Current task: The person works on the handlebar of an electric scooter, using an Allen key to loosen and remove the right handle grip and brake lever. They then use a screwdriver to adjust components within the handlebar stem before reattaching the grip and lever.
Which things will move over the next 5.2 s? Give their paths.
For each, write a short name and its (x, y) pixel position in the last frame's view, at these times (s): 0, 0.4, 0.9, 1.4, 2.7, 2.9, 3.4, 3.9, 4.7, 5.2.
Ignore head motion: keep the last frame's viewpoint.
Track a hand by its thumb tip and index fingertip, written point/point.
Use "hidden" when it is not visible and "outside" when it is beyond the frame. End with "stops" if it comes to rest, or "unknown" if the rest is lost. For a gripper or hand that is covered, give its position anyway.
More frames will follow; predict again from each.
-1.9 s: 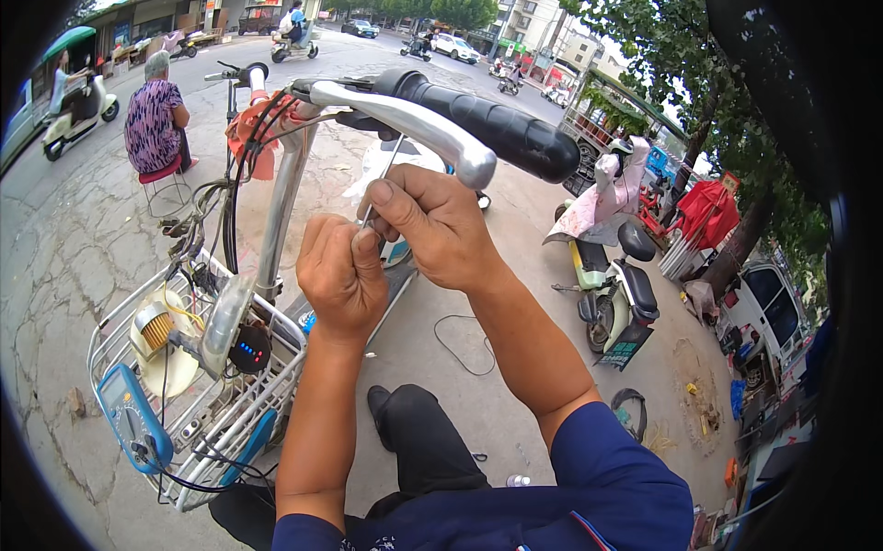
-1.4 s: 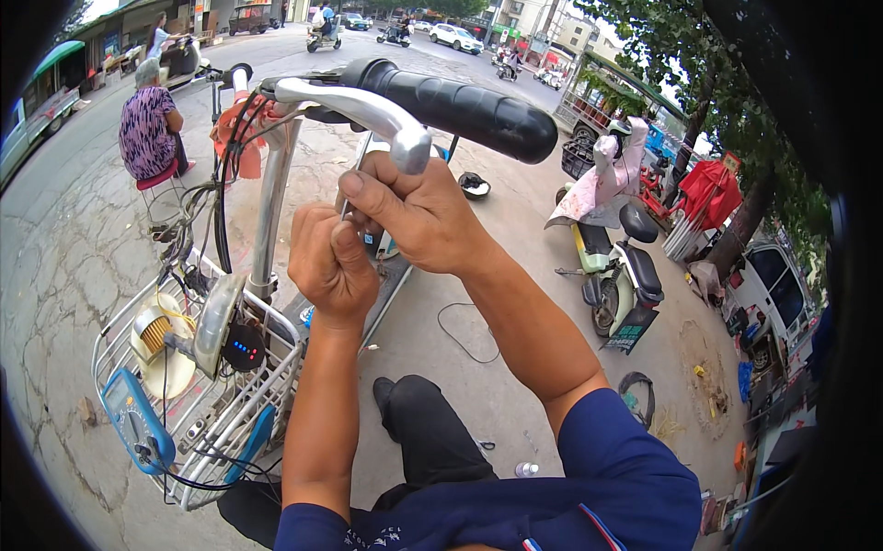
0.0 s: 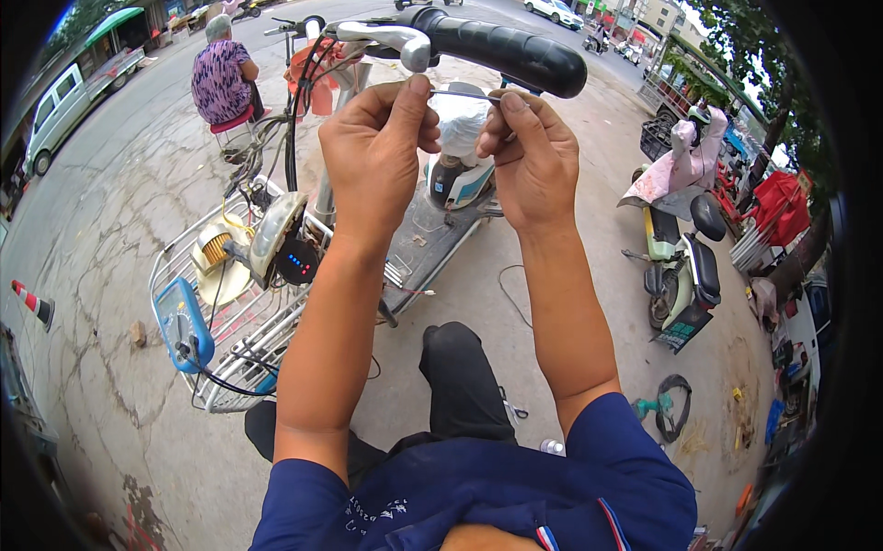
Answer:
silver L-shaped Allen key: (469, 95) (461, 93) (454, 100) (465, 99) (426, 84) (434, 85) (463, 95) (464, 93) (446, 90) (457, 88)
left hand: (421, 83)/(431, 95) (424, 68)/(435, 90) (430, 76)/(437, 84) (427, 73)/(438, 87) (416, 76)/(405, 90) (416, 76)/(406, 92) (400, 69)/(417, 81) (406, 70)/(424, 82) (380, 61)/(424, 91) (321, 65)/(330, 36)
right hand: (514, 102)/(493, 94) (506, 106)/(485, 104) (485, 112)/(461, 113) (506, 113)/(483, 114) (449, 87)/(430, 87) (469, 90)/(454, 91) (467, 90)/(447, 91) (474, 87)/(452, 97) (459, 81)/(444, 100) (470, 85)/(454, 97)

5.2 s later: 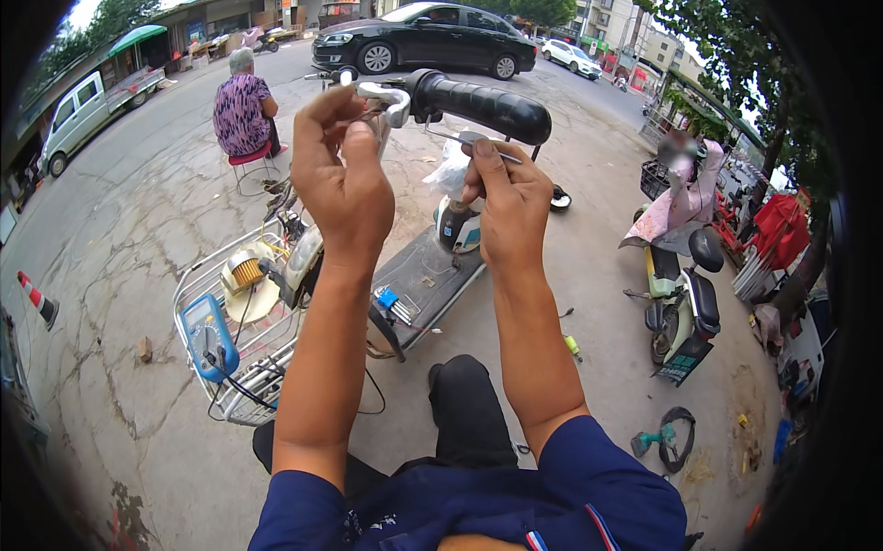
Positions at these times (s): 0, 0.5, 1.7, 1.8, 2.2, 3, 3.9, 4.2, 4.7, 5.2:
silver L-shaped Allen key: (470, 145) (481, 150) (493, 144) (490, 143) (492, 146) (498, 146) (502, 144) (501, 144) (492, 149) (476, 148)
left hand: (365, 121)/(372, 96) (423, 140)/(445, 86) (440, 110)/(483, 133) (441, 112)/(484, 133) (440, 117)/(484, 134) (438, 116)/(482, 131) (437, 114)/(480, 128) (437, 115)/(479, 128) (434, 120)/(479, 133) (329, 133)/(341, 104)
right hand: (481, 143)/(467, 152) (521, 171)/(491, 157) (517, 94)/(523, 146) (518, 95)/(522, 146) (520, 97)/(522, 146) (522, 95)/(514, 139) (524, 96)/(509, 130) (526, 96)/(508, 130) (535, 133)/(514, 145) (498, 149)/(475, 137)

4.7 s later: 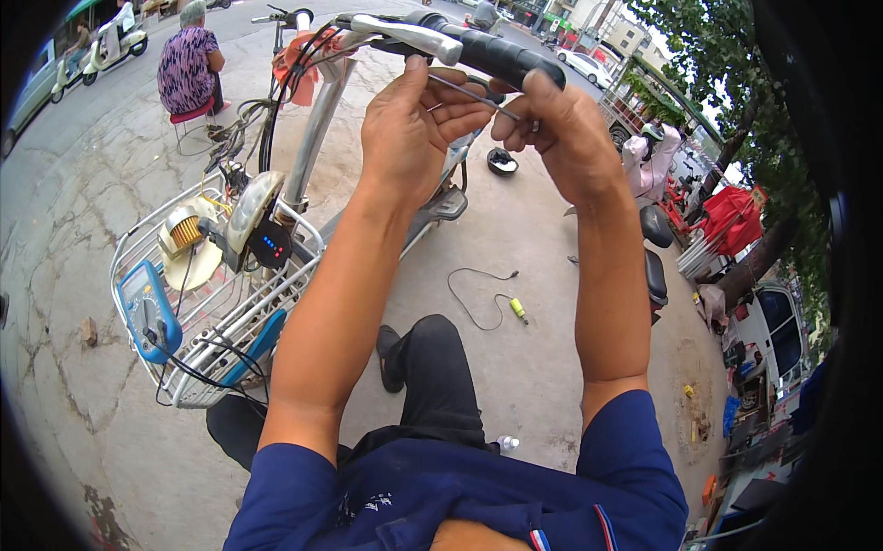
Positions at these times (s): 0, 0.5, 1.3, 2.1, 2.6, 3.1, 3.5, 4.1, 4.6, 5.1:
silver L-shaped Allen key: (472, 95) (454, 92) (471, 110) (483, 102) (482, 105) (487, 141) (491, 172) (552, 276) (540, 309) (510, 230)
left hand: (409, 60)/(457, 79) (293, 60)/(311, 29) (523, 75)/(434, 66) (573, 90)/(474, 77) (562, 100)/(472, 79) (553, 110)/(474, 83) (564, 104)/(482, 87) (486, 223)/(482, 200) (492, 288)/(495, 273) (479, 203)/(481, 207)
right hand: (528, 81)/(495, 94) (478, 96)/(453, 82) (437, 105)/(423, 119) (449, 74)/(470, 103) (435, 80)/(460, 97) (410, 86)/(437, 99) (463, 164)/(491, 183) (530, 301)/(566, 303) (529, 346)/(561, 339) (536, 245)/(533, 230)

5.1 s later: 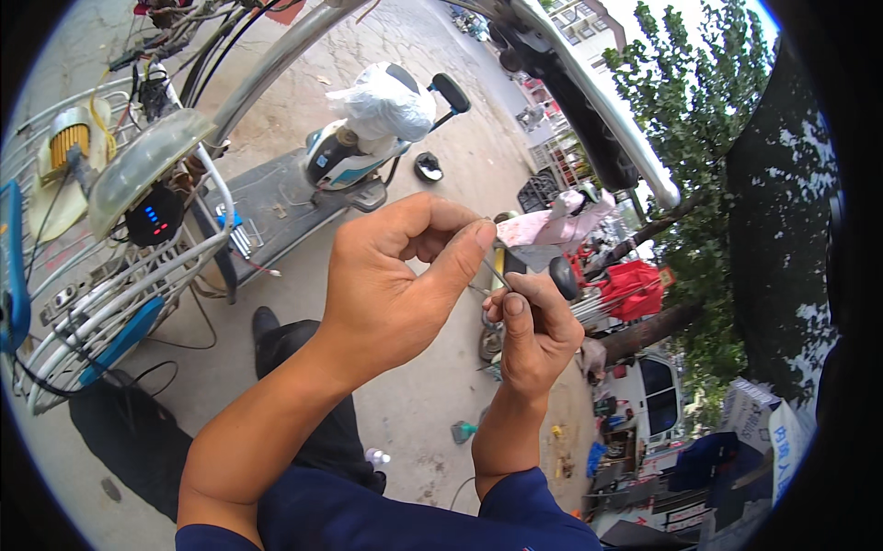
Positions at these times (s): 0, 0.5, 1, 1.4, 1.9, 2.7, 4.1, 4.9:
silver L-shaped Allen key: (495, 273) (524, 161) (544, 85) (547, 89) (549, 91) (541, 88) hidden hidden
left hand: (483, 232)/(477, 236) (521, 140)/(534, 150) (540, 100)/(542, 107) (540, 108)/(530, 100) (538, 116)/(529, 99) (549, 95)/(550, 123) (501, 83)/(509, 109) (515, 93)/(509, 125)
right hand: (511, 295)/(512, 275) (581, 247)/(573, 221) (649, 157)/(650, 131) (632, 139)/(631, 116) (629, 138)/(627, 116) (609, 140)/(622, 112) (565, 121)/(566, 138) (550, 104)/(549, 138)

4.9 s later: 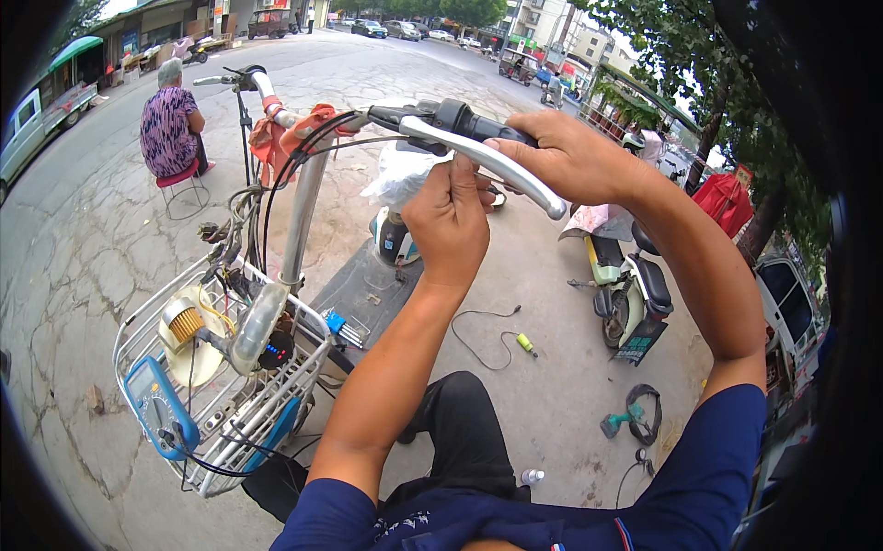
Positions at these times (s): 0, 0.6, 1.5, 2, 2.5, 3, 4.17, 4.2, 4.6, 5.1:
silver L-shaped Allen key: hidden (476, 175) hidden hidden (468, 174) (479, 173) (494, 166) (498, 168) (512, 171) (524, 191)
left hand: (464, 156)/(481, 176) (445, 149)/(486, 172) (441, 150)/(484, 168) (437, 150)/(478, 159) (430, 151)/(458, 150) (444, 154)/(467, 163) (489, 175)/(471, 160) (490, 175)/(474, 159) (478, 178)/(477, 162) (507, 198)/(508, 176)
right hand: (492, 149)/(517, 164) (477, 133)/(508, 176) (476, 138)/(508, 186) (481, 134)/(504, 181) (487, 120)/(504, 177) (490, 124)/(493, 164) (501, 116)/(509, 162) (501, 116)/(508, 163) (499, 113)/(507, 160) (495, 124)/(506, 169)

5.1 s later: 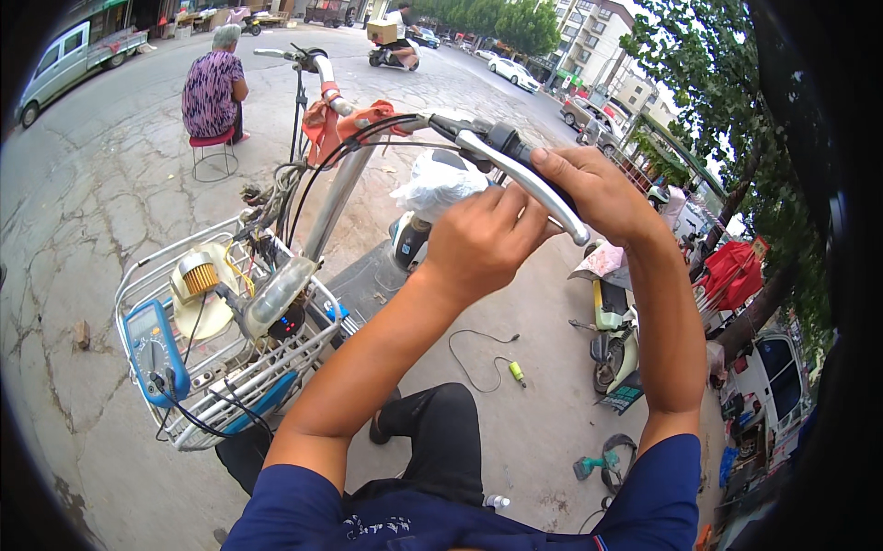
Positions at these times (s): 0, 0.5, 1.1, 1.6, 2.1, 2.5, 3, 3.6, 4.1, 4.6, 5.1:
silver L-shaped Allen key: (549, 216) hidden hidden (505, 206) (499, 195) (469, 211) (499, 199) (490, 189) (481, 184) (466, 177) (468, 173)
left hand: (532, 220)/(537, 199) (525, 220)/(530, 195) (504, 213)/(524, 187) (480, 198)/(494, 176) (393, 132)/(422, 93) (516, 119)/(504, 115) (484, 111)/(491, 97) (450, 194)/(494, 98) (441, 169)/(482, 102) (445, 169)/(483, 103) (451, 170)/(490, 107)
right hand: (535, 150)/(536, 193) (530, 149)/(535, 194) (528, 149)/(533, 191) (540, 235)/(537, 215) (486, 183)/(488, 179) (458, 202)/(455, 199) (496, 191)/(472, 178) (491, 183)/(474, 172) (484, 180)/(469, 167) (473, 171)/(463, 167) (473, 168)/(463, 163)

